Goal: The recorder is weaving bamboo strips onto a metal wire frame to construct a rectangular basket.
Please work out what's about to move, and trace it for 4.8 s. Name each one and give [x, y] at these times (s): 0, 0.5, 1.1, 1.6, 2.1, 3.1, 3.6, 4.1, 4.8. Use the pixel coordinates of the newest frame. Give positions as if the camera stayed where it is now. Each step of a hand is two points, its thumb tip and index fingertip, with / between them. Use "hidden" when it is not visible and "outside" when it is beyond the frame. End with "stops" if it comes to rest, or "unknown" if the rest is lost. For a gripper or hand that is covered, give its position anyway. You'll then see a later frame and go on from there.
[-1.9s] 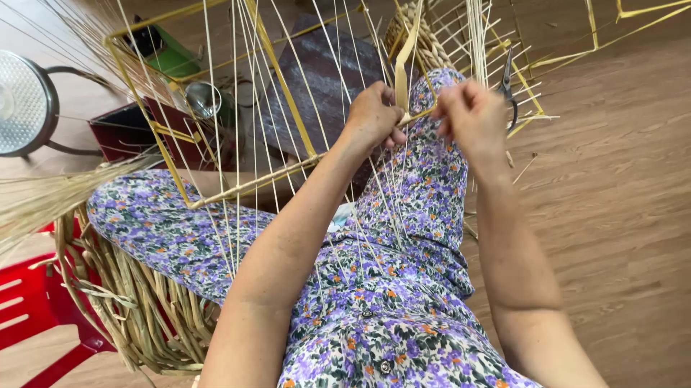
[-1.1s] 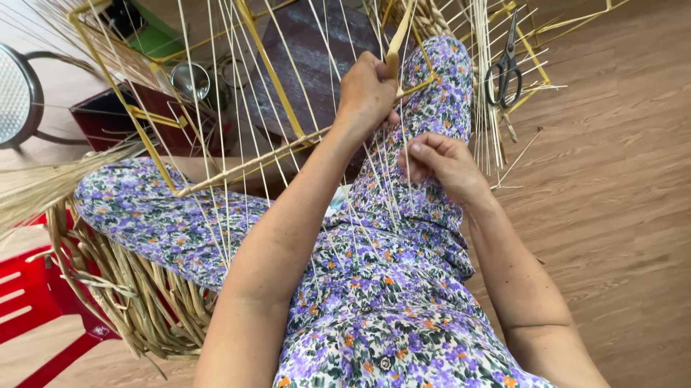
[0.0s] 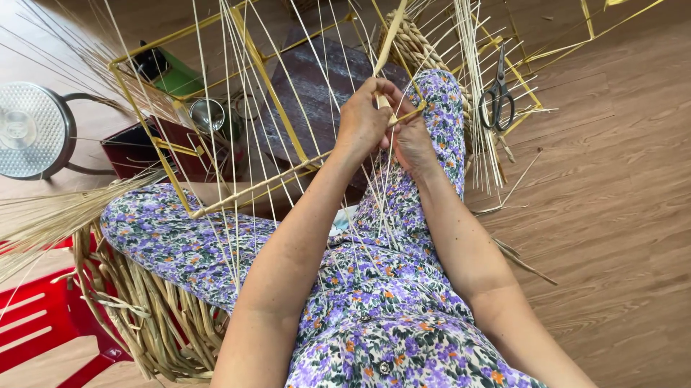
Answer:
yellow rectangular wire basket frame with bamboo ribs: [270, 92] [268, 88] [264, 88] [269, 86] [271, 84] [266, 79] [262, 79] [263, 81] [274, 89]
flat tan binding strip: [389, 43] [386, 44] [397, 89] [443, 126] [400, 36] [402, 66] [399, 64] [394, 58] [493, 41]
left hand: [388, 109]/[392, 90] [388, 109]/[397, 110] [392, 100]/[394, 109] [394, 107]/[396, 106] [407, 120]/[400, 105] [387, 96]/[382, 82] [400, 113]/[379, 72] [392, 104]/[388, 98] [409, 111]/[408, 112]
right hand: [381, 120]/[382, 84] [388, 117]/[383, 93] [420, 126]/[419, 130] [456, 138]/[453, 142] outside [426, 123]/[420, 123] [417, 131]/[413, 127] [414, 134]/[420, 128] outside

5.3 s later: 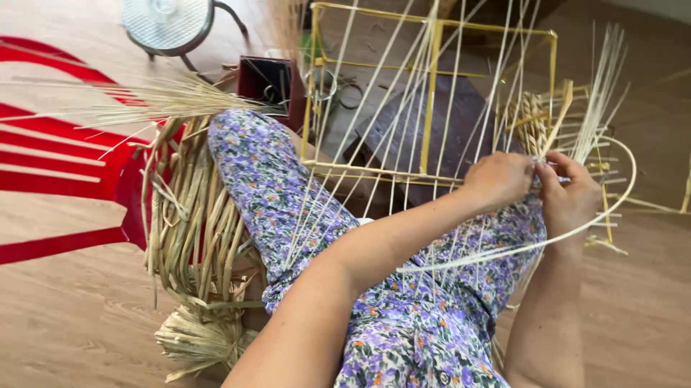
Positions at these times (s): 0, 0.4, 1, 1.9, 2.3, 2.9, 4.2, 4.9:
yellow rectangular wire basket frame with bamboo ribs: [430, 102] [436, 99] [446, 91] [442, 92] [457, 102] [457, 102] [411, 100] [407, 97]
flat tan binding strip: [559, 121] [555, 123] [570, 137] [570, 137] [570, 137] [570, 137] [542, 139] [536, 140]
thin pale bamboo stick: hidden hidden [128, 145] [19, 123] [248, 176] [688, 277] [517, 206] [507, 212]
left hand: [533, 169]/[533, 169] [512, 181]/[515, 172] [148, 152]/[143, 146] outside unknown
right hand: [538, 165]/[543, 155] [532, 169]/[548, 152] [561, 174]/[570, 158] [589, 178]/[592, 165] [417, 207]/[420, 145] outside [550, 129]/[545, 135] [582, 182]/[563, 186]

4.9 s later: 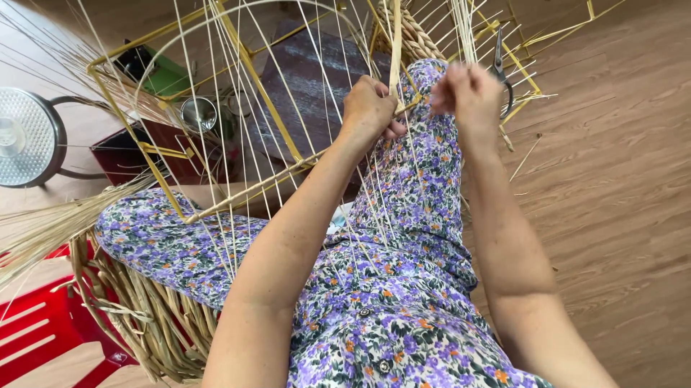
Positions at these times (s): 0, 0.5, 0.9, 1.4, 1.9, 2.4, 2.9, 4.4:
flat tan binding strip: [396, 48] [404, 44] [398, 43] [401, 62] [450, 113] [430, 34] hidden [404, 66]
thin pale bamboo stick: [410, 135] [412, 133] [408, 138] [412, 135] [416, 135] [421, 148] [412, 163] [402, 140]
left hand: [391, 96]/[385, 93] [397, 100]/[404, 100] [400, 102]/[403, 103] [403, 97]/[405, 102] [403, 96]/[400, 99] [413, 114]/[408, 95] [408, 110]/[401, 99] [403, 96]/[395, 102]
right hand: [448, 68]/[438, 81] [403, 126]/[405, 99] [404, 115]/[398, 119] [433, 120]/[430, 125] [492, 106]/[485, 125] [465, 6]/[433, 25] unknown

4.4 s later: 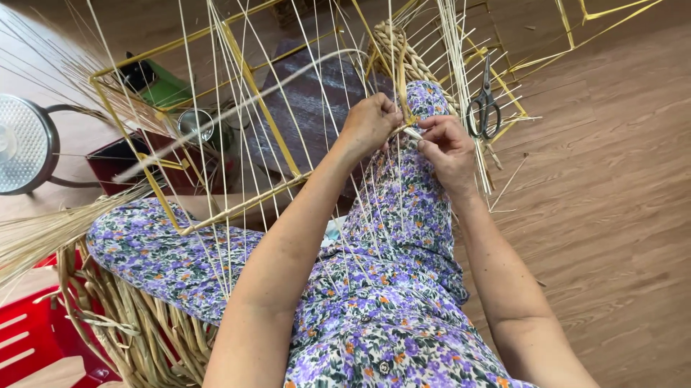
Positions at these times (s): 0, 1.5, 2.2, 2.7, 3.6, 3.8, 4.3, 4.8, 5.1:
flat tan binding strip: [402, 86] [469, 169] [538, 55] [396, 83] [401, 79] [415, 122] [447, 128] [439, 117] [423, 107]
thin pale bamboo stick: [399, 156] [402, 155] [417, 159] [417, 162] [417, 166] [420, 169] [418, 166] [415, 166] [410, 169]
left hand: [401, 114]/[393, 119] [403, 122]/[398, 117] [411, 126]/[407, 121] [403, 124]/[399, 117] [396, 105]/[399, 107] [396, 107]/[399, 109] [395, 105]/[398, 106] [411, 113]/[401, 113] [399, 112]/[393, 121]
right hand: [419, 143]/[422, 142] [499, 98]/[479, 103] [494, 59]/[485, 61] [403, 141]/[410, 126] [428, 135]/[425, 122] [433, 135]/[436, 132] [464, 137]/[466, 145] [423, 44]/[416, 52] [452, 49]/[454, 45]

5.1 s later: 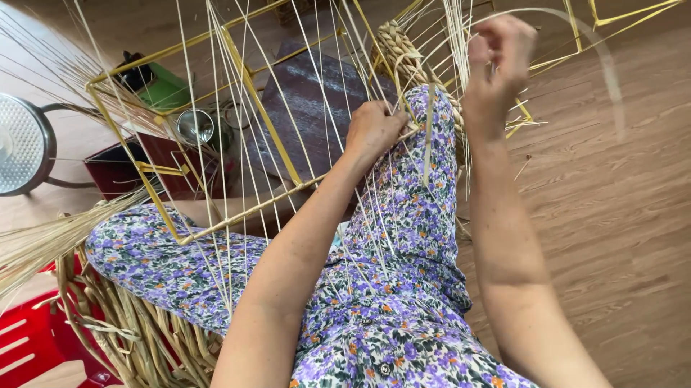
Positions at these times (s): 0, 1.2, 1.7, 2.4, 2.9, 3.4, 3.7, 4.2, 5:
flat tan binding strip: [430, 108] [416, 92] [448, 113] [464, 101] [570, 129] [416, 161] [422, 149] [437, 106] [563, 96]
thin pale bamboo stick: [416, 170] [416, 175] [424, 191] [421, 191] [422, 188] [424, 199] [427, 197] stops
left hand: [405, 112]/[399, 121] [350, 67]/[338, 52] [432, 132]/[438, 118] [422, 121]/[429, 110] [424, 116]/[419, 114] [427, 109]/[426, 102] [425, 115]/[422, 106] [423, 117]/[421, 101] [432, 132]/[427, 128]
right hand: [462, 49]/[464, 46] [435, 109]/[423, 114] [481, 112]/[470, 114] [501, 113]/[493, 115] [622, 132]/[620, 121] [419, 171]/[423, 178] [411, 146]/[407, 148] [422, 127]/[419, 125] outside

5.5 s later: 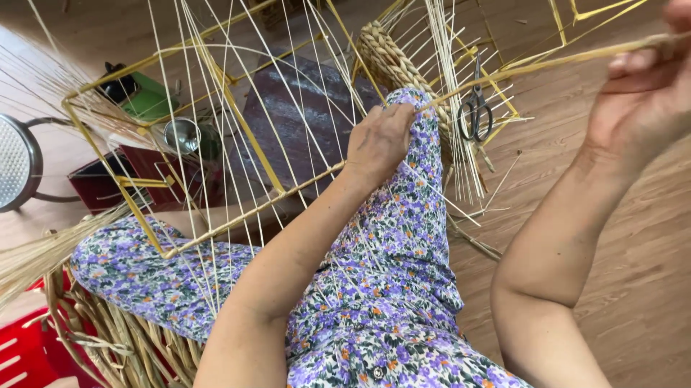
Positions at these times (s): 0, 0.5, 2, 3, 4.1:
yellow rectangular wire basket frame with bamboo ribs: [238, 119] [229, 123] [235, 113] [235, 113] [254, 76]
flat tan binding strip: [540, 67] [484, 24] [337, 5] [55, 383] hidden
thin pale bamboo stick: [432, 185] [415, 208] [417, 169] stops
black metal scissors: [475, 103] [469, 99] [458, 134] [457, 98] [435, 72]
left hand: [413, 120]/[408, 117] [409, 116]/[399, 120] [354, 102]/[344, 97] outside [167, 208]/[165, 198]
right hand: [660, 47]/[636, 60] [469, 115]/[473, 110] [458, 126]/[466, 114] [459, 113]/[472, 93] [445, 87]/[446, 71]

